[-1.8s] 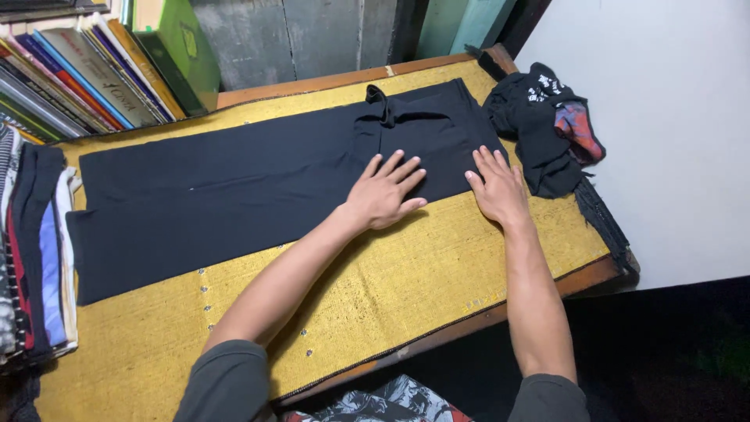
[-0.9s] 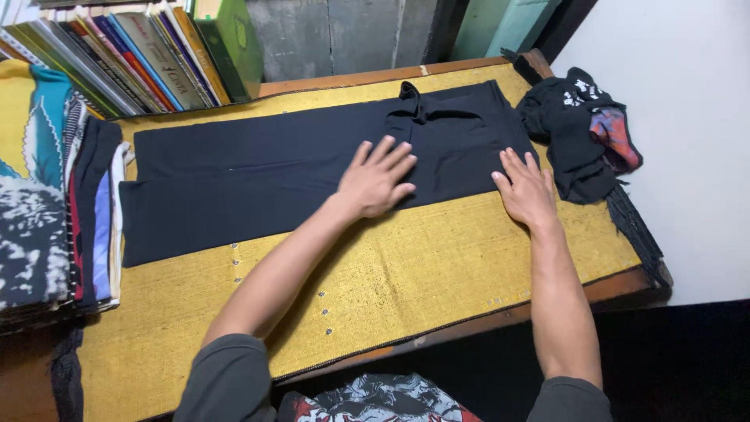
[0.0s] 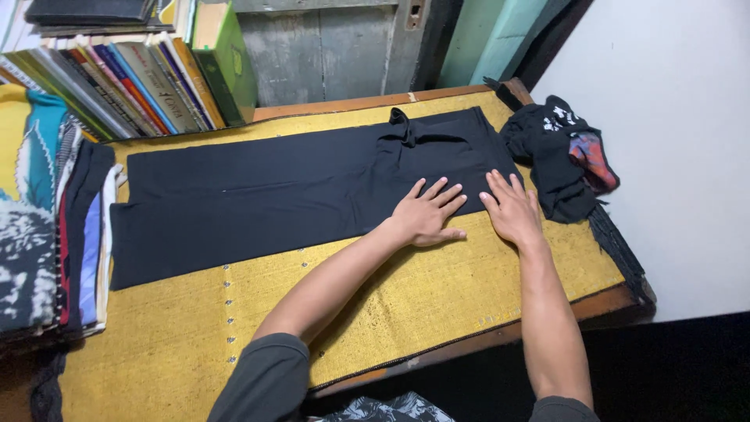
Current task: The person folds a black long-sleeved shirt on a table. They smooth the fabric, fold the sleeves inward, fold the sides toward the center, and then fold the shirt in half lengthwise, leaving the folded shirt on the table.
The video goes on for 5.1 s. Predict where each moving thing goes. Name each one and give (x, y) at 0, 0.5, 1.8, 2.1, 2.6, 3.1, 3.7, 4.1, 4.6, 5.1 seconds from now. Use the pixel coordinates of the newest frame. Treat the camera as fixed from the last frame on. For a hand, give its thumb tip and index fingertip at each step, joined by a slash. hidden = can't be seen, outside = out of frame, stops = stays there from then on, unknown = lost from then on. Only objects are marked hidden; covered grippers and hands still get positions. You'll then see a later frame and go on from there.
black long-sleeved shirt: (319, 191) (319, 191) (319, 191) (319, 191) (313, 170) (305, 165) (300, 180) (307, 181) (309, 175) (308, 188)
left hand: (464, 234)/(461, 198) (429, 241)/(430, 197) (324, 236)/(318, 197) (326, 178)/(324, 166) (336, 164)/(333, 163) (356, 176)/(359, 165) (317, 226)/(310, 193) (197, 235)/(182, 206) (379, 213)/(381, 185) (308, 261)/(305, 221)
right hand: (484, 195)/(489, 176) (500, 188)/(503, 171) (510, 192)/(503, 172) (448, 182)/(444, 171) (366, 161)/(367, 158) (378, 165)/(377, 160) (386, 173)/(385, 163) (385, 172)/(385, 162) (399, 165)/(391, 159) (395, 172)/(387, 168)

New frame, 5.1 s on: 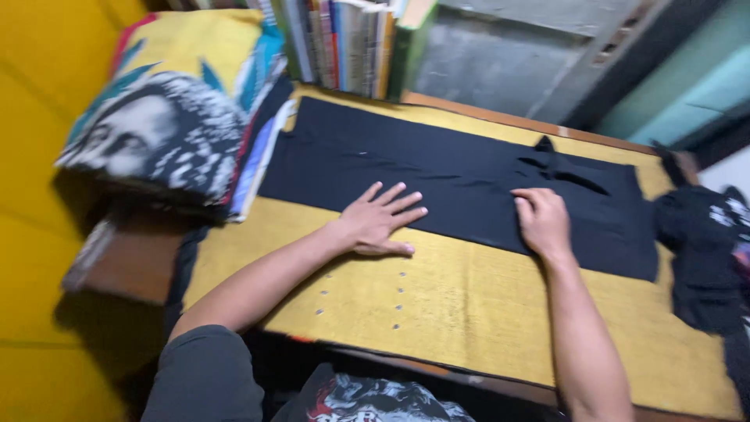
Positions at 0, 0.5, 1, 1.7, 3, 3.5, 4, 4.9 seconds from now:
black long-sleeved shirt: (451, 185) (456, 183) (453, 180) (444, 182) (441, 170) (435, 163) (433, 162) (441, 159)
left hand: (413, 250)/(421, 213) (335, 221)/(323, 182) (506, 235)/(524, 224) (337, 202)/(346, 185) (289, 128)/(290, 128) (338, 141)/(335, 141) (339, 139)/(336, 137) (420, 169)/(424, 152)
right hand: (520, 202)/(513, 195) (520, 196)/(519, 190) (546, 200)/(537, 190) (509, 202)/(504, 194) (320, 137)/(327, 133) (364, 147)/(368, 146) (368, 145)/(371, 140) (468, 157)/(469, 153)

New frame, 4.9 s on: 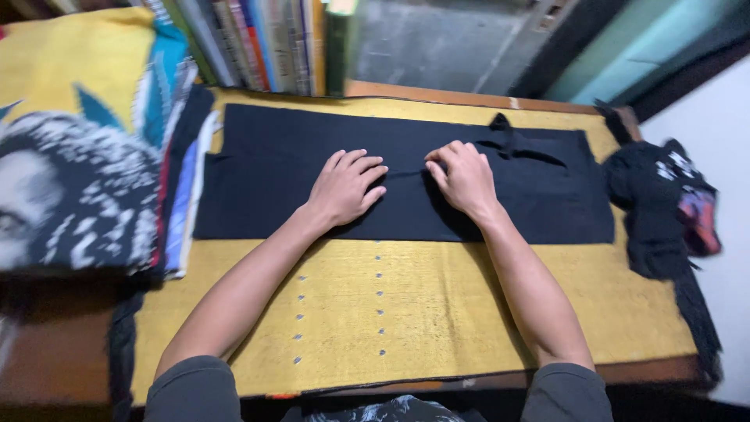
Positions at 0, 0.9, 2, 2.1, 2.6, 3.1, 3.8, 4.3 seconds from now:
black long-sleeved shirt: (404, 178) (421, 197) (426, 187) (429, 188) (419, 201) (427, 204) (426, 191) (426, 188)
left hand: (383, 190)/(383, 169) (498, 158)/(494, 148) (491, 139)/(493, 121) (495, 152)/(500, 130) (480, 225)/(485, 222) (473, 193)/(489, 179) (466, 178)/(471, 171) (498, 173)/(491, 164)
right hand: (430, 167)/(431, 162) (513, 167)/(515, 159) (564, 125)/(558, 119) (591, 137)/(581, 129) (571, 241)/(576, 235) (587, 190)/(591, 190) (574, 169)/(575, 167) (553, 170)/(551, 165)

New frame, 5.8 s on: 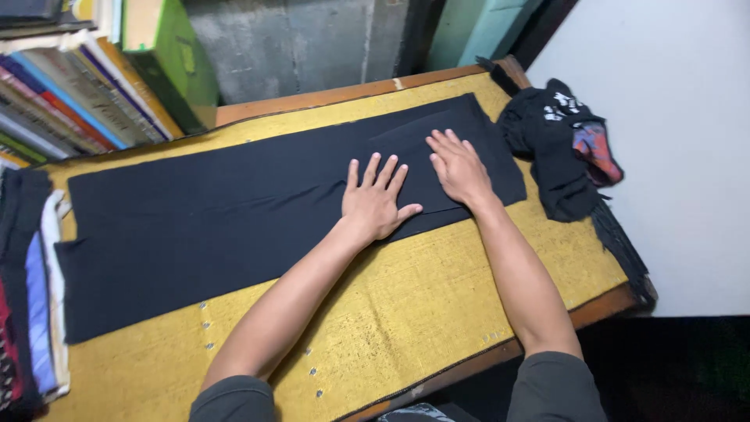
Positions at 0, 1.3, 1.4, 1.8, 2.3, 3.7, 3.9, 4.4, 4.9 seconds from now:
left hand: (419, 205)/(402, 170) (352, 197)/(355, 172) (351, 193)/(351, 169) (336, 184)/(338, 165) (348, 190)/(351, 172) (336, 187)/(343, 173) stops
right hand: (435, 157)/(428, 140) (429, 158)/(442, 132) (427, 156)/(441, 131) (344, 182)/(338, 157) (436, 161)/(442, 136) (425, 149)/(439, 123) (368, 170)/(367, 140) (413, 169)/(419, 143) (390, 170)/(390, 140)

